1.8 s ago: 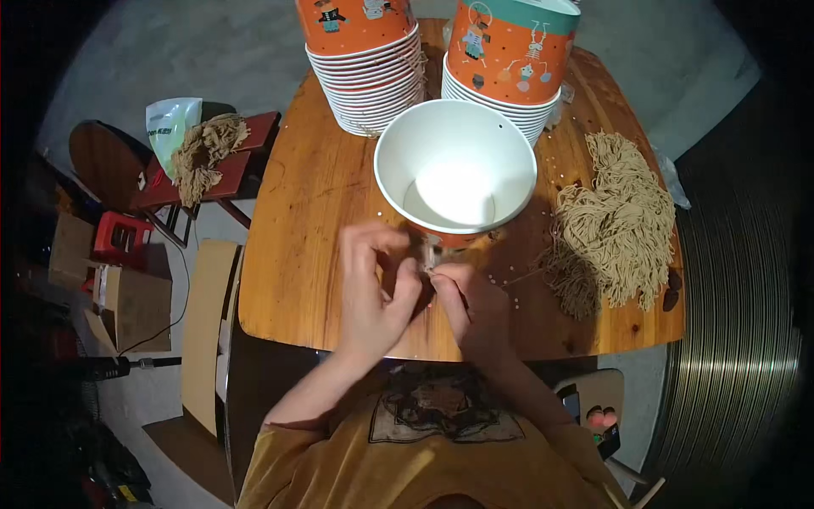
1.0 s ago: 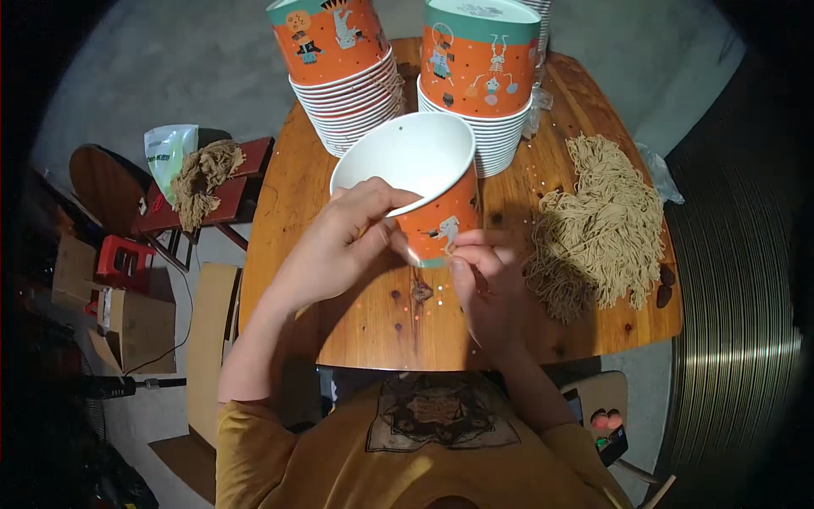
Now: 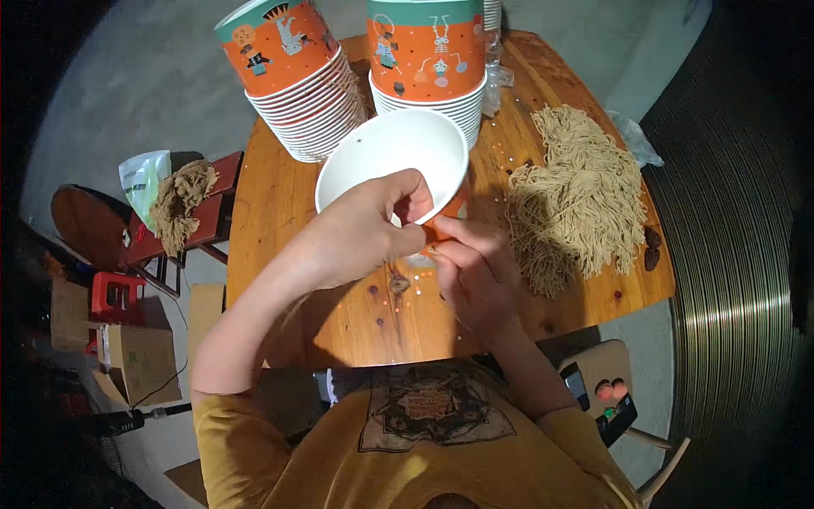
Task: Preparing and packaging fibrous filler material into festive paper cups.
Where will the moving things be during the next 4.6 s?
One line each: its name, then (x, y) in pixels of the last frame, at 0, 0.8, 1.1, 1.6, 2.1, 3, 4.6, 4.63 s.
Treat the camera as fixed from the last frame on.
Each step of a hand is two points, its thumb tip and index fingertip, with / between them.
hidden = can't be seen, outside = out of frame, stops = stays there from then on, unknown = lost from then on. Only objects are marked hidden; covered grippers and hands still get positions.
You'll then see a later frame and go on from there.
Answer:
orange paper bucket with white interior: (396, 181) (413, 178) (414, 178) (413, 181) (410, 187) (405, 186) (413, 194) (411, 195)
piece of tan twine: (435, 249) (456, 244) (462, 239) (459, 237) (478, 232) (478, 199) (470, 227) (470, 228)
left hand: (419, 238)/(416, 225) (437, 247)/(446, 227) (442, 250)/(454, 218) (443, 255)/(453, 235) (461, 224)/(456, 226) (473, 210)/(470, 207) (474, 211)/(479, 203) (474, 210)/(479, 202)
right hand: (448, 251)/(446, 245) (457, 255)/(465, 247) (468, 239)/(470, 246) (455, 244)/(459, 239) (472, 241)/(474, 245) (484, 183)/(474, 192) (480, 247)/(481, 239) (479, 251)/(479, 243)

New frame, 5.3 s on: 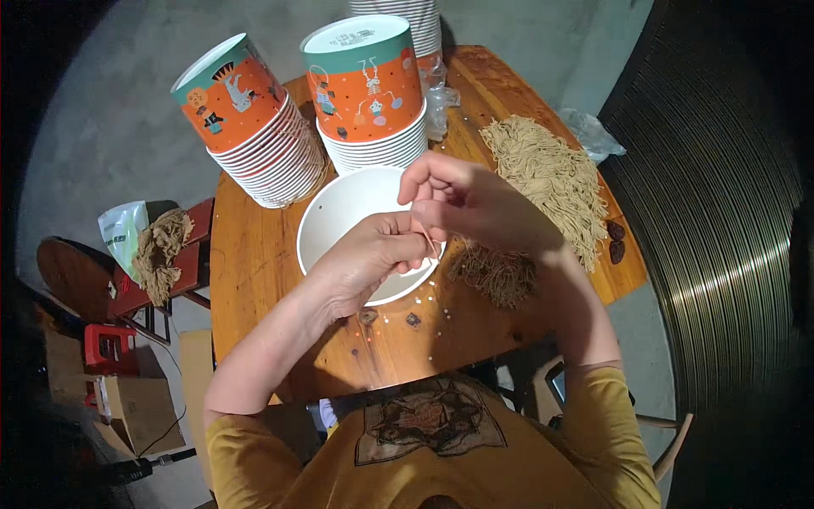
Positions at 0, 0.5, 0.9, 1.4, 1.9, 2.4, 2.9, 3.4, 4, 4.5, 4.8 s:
orange paper bucket with white interior: (370, 235) (357, 246) (366, 247) (385, 238) (389, 236) (389, 234) (385, 234) (388, 235) (392, 236) (347, 244) (330, 245)
piece of tan twine: (430, 241) (418, 224) (412, 231) (448, 233) (454, 228) (450, 250) (446, 238) (461, 241) (457, 243) (405, 249) (386, 242)
left hand: (426, 250)/(439, 240) (412, 265)/(422, 272) (418, 266)/(425, 261) (447, 254)/(450, 250) (454, 246)/(456, 243) (452, 248)/(456, 235) (446, 244)/(444, 233) (450, 250)/(447, 236) (447, 251)/(449, 244) (403, 258)/(402, 261) (377, 249)/(380, 256)
right hand: (418, 215)/(409, 202) (402, 177)/(400, 181) (420, 153)/(419, 150) (462, 255)/(465, 247) (467, 250)/(470, 242) (443, 273)/(457, 261) (463, 233)/(462, 219) (461, 253)/(466, 241) (449, 256)/(459, 252) (410, 258)/(413, 257) (392, 246)/(396, 250)

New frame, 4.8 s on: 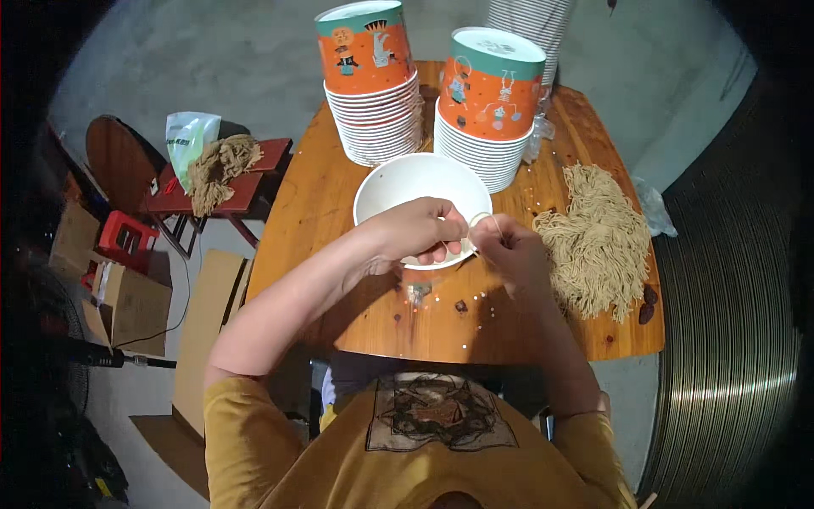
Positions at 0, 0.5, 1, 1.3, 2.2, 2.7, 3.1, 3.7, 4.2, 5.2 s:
orange paper bucket with white interior: (422, 213) (417, 216) (405, 212) (396, 203) (392, 205) (396, 199) (372, 214) (399, 208) (390, 205) (391, 203)
piece of tan twine: (472, 229) (466, 222) (449, 231) (449, 221) (440, 220) (427, 218) (429, 224) (432, 234) (445, 227) (450, 226)
left hand: (463, 231)/(462, 239) (453, 227)/(454, 227) (443, 228)/(445, 227) (436, 231)/(439, 230) (432, 226)/(431, 219) (415, 234)/(403, 226) (379, 221)/(385, 208) (412, 248)/(411, 238) (431, 236)/(427, 233) (437, 232)/(433, 220)
right hand: (476, 234)/(476, 240) (463, 231)/(462, 235) (454, 232)/(458, 235) (451, 226)/(453, 229) (444, 230)/(448, 231) (409, 232)/(413, 225) (393, 224)/(396, 227) (433, 241)/(432, 235) (436, 237)/(443, 234) (447, 232)/(449, 228)

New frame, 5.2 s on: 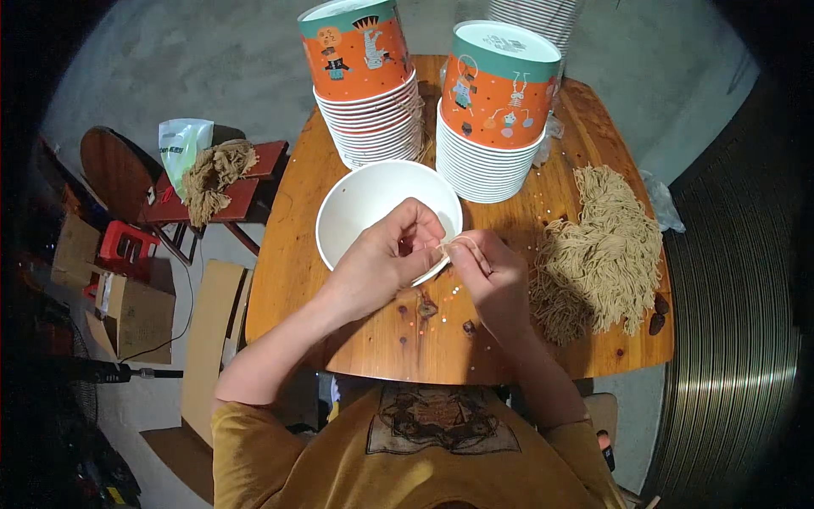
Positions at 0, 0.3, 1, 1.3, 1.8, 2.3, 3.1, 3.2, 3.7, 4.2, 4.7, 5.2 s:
orange paper bucket with white interior: (389, 224) (388, 225) (388, 225) (387, 224) (388, 225) (387, 225) (386, 225) (387, 224) (388, 225) (379, 224) (405, 219) (406, 212)
piece of tan twine: (454, 246) (456, 246) (458, 249) (453, 244) (455, 244) (457, 243) (462, 244) (456, 241) (466, 263) (469, 257) (468, 255) (470, 267)
left hand: (441, 254)/(436, 241) (443, 251)/(439, 226) (446, 258)/(446, 233) (438, 250)/(435, 246) (447, 249)/(442, 245) (441, 242)/(436, 239) (443, 238)/(433, 234) (445, 238)/(434, 234) (436, 243)/(426, 240) (429, 246)/(421, 244) (437, 262)/(432, 239) (447, 269)/(454, 254)
right hand: (451, 251)/(454, 247) (452, 250)/(454, 244) (455, 250)/(459, 247) (464, 243)/(464, 243) (460, 246)/(463, 249) (464, 245)/(468, 247) (467, 233)/(468, 230) (459, 238)/(461, 234) (471, 256)/(477, 255) (490, 257)/(492, 267) (482, 247)/(480, 260) (497, 267)/(487, 280)

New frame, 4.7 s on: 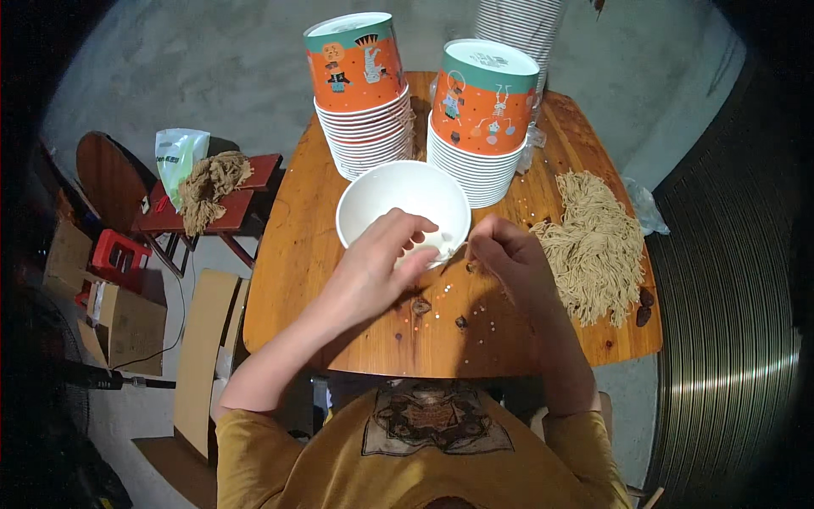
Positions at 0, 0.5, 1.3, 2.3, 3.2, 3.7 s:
orange paper bucket with white interior: (403, 218) (404, 211) (420, 228) (419, 228) (372, 248) (369, 247)
piece of tan twine: (462, 248) (464, 257) (460, 260) (453, 259) (436, 210) (417, 249)
left hand: (432, 256)/(428, 235) (442, 263)/(448, 249) (440, 287)/(434, 279) (432, 284)/(430, 279) (331, 230)/(342, 210) (463, 294)/(476, 306)
right hand: (474, 240)/(472, 252) (489, 252)/(481, 265) (481, 241)/(472, 248) (471, 258)/(463, 254) (556, 227)/(550, 207) (478, 252)/(477, 239)

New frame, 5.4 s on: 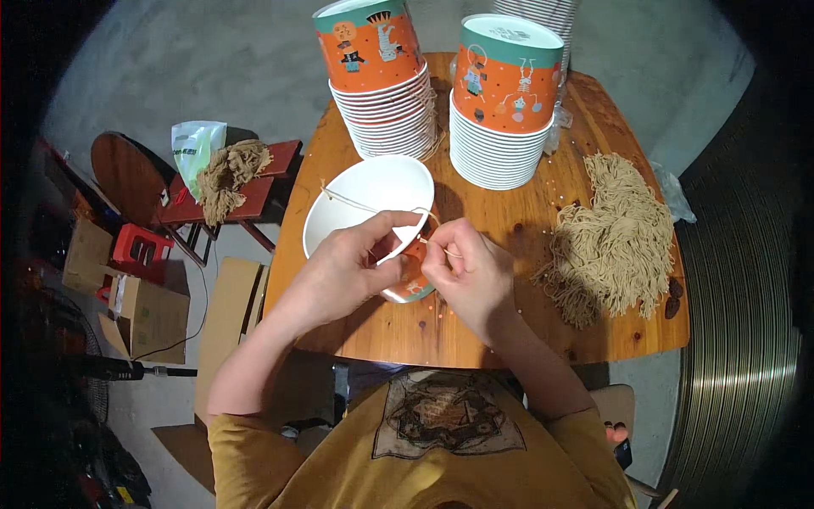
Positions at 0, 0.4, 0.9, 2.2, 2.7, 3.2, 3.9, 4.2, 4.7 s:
orange paper bucket with white interior: (371, 227) (374, 227) (381, 230) (396, 225) (397, 226) (400, 224) stops
piece of tan twine: (410, 213) (409, 215) (426, 225) (426, 202) (440, 218) (447, 225) stops
left hand: (396, 263)/(410, 222) (402, 266)/(415, 223) (434, 250)/(429, 251) (465, 233)/(463, 240) (459, 231)/(463, 235) (460, 245)/(460, 226) (451, 238)/(451, 219) (452, 238)/(449, 225) (451, 238)/(443, 234)
right hand: (430, 249)/(439, 246) (431, 249)/(439, 243) (448, 253)/(456, 249) (472, 209)/(469, 200) (467, 252)/(474, 239) (477, 238)/(483, 223) (469, 237)/(474, 233) (467, 242)/(472, 235) (467, 245)/(473, 236)

